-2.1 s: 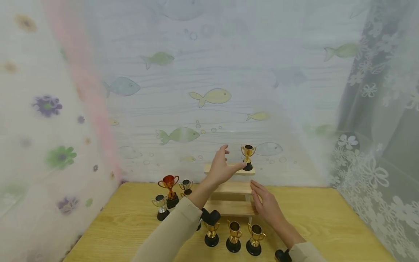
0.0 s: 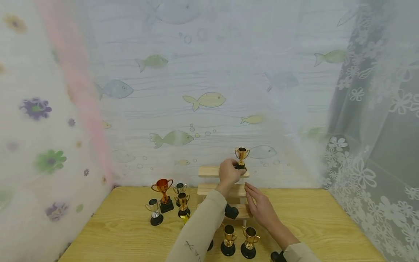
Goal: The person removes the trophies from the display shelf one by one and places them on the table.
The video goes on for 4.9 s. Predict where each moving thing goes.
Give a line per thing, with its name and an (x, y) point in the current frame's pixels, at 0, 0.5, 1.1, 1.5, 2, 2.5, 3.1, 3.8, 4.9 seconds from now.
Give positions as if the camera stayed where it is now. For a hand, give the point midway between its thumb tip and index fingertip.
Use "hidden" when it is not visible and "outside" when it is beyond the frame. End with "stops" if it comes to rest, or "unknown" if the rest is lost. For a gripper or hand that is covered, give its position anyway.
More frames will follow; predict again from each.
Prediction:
small gold trophy with black base: (242, 157) (238, 157) (232, 157) (226, 157) (218, 159) (213, 162) (200, 172) (182, 186) (170, 212)
left hand: (240, 167) (237, 166) (233, 167) (228, 167) (221, 169) (216, 174) (204, 183) (185, 196) (172, 222)

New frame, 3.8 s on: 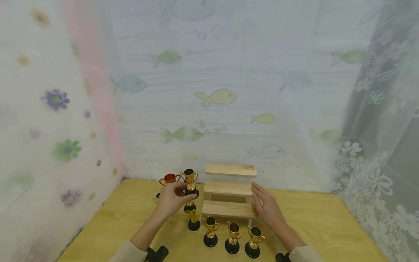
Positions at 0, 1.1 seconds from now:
small gold trophy with black base: (190, 182) (177, 207)
left hand: (192, 192) (178, 216)

